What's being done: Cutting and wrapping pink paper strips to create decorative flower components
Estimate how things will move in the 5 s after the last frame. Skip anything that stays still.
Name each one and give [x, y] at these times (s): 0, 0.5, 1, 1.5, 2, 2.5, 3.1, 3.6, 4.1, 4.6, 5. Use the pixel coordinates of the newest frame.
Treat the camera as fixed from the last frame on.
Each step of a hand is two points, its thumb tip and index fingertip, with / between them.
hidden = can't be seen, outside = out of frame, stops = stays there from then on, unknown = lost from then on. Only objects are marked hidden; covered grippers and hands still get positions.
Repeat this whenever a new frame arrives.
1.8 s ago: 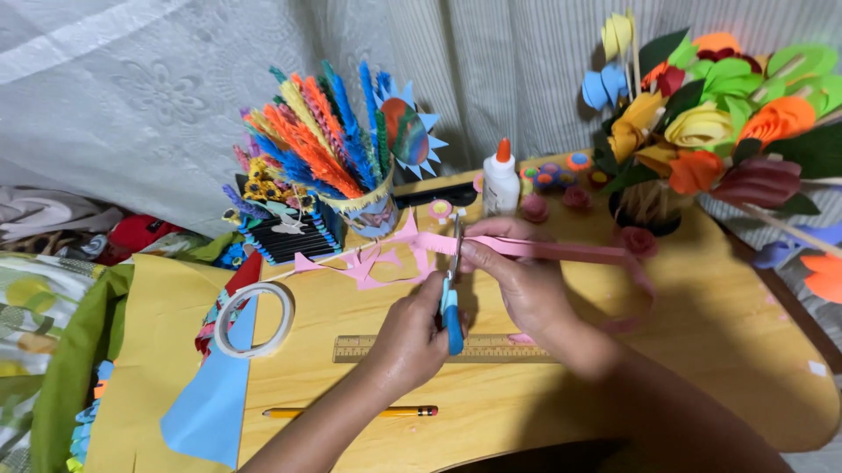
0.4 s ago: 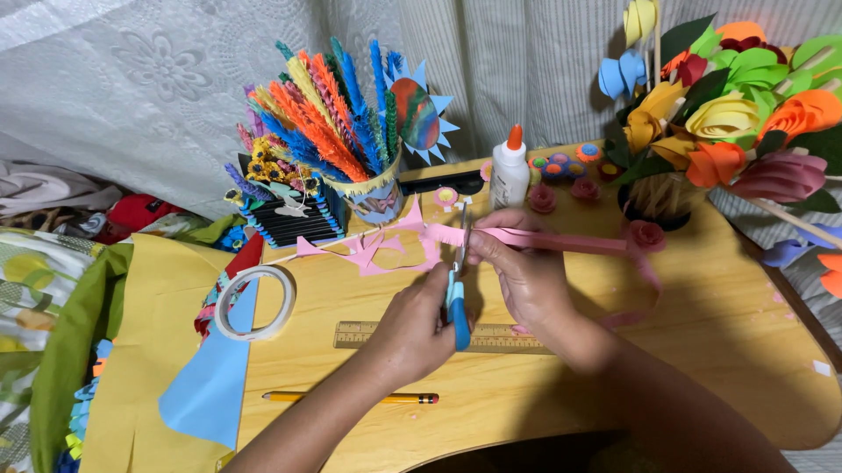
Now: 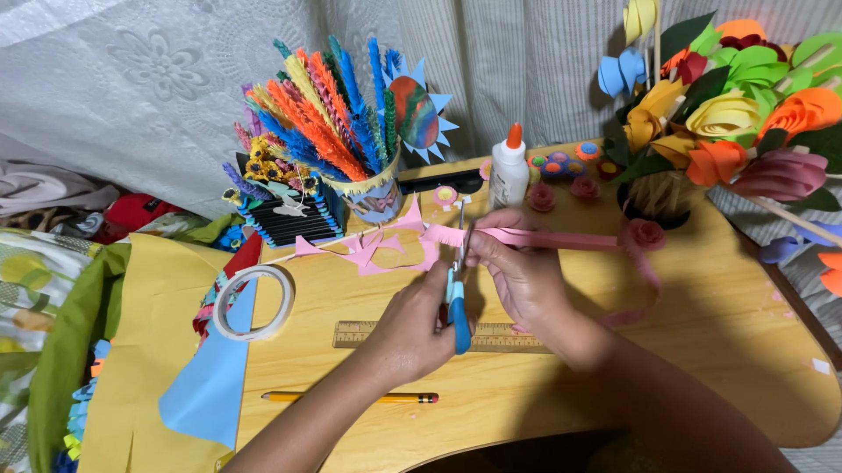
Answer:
left hand: [483, 317]/[462, 291] [479, 312]/[459, 294] [475, 314]/[454, 291] [474, 312]/[458, 290] [472, 315]/[459, 290] [480, 322]/[464, 283] [468, 318]/[453, 290] [472, 313]/[459, 290] [473, 316]/[458, 294] [467, 316]/[457, 289] [466, 317]/[454, 282]

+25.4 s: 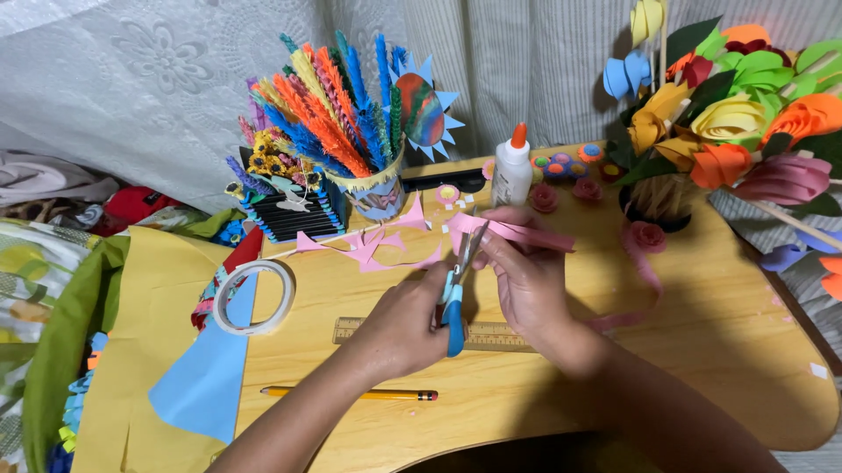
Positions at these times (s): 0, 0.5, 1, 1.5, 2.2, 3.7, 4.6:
blue-handled scissors: [457, 275] [453, 271] [453, 270] [453, 270] [452, 270] [453, 268] [376, 393]
folded pink paper strip: [497, 229] [491, 230] [490, 234] [491, 237] [489, 237] [491, 235] [499, 206]
left hand: [460, 321]/[459, 287] [460, 315]/[459, 273] [465, 315]/[462, 274] [465, 317]/[458, 264] [460, 317]/[457, 264] [459, 302]/[454, 290] [401, 440]/[483, 465]
right hand: [478, 229]/[486, 213] [476, 234]/[487, 220] [475, 238]/[485, 225] [472, 241]/[482, 228] [473, 241]/[483, 228] [474, 238]/[484, 225] [494, 207]/[501, 198]

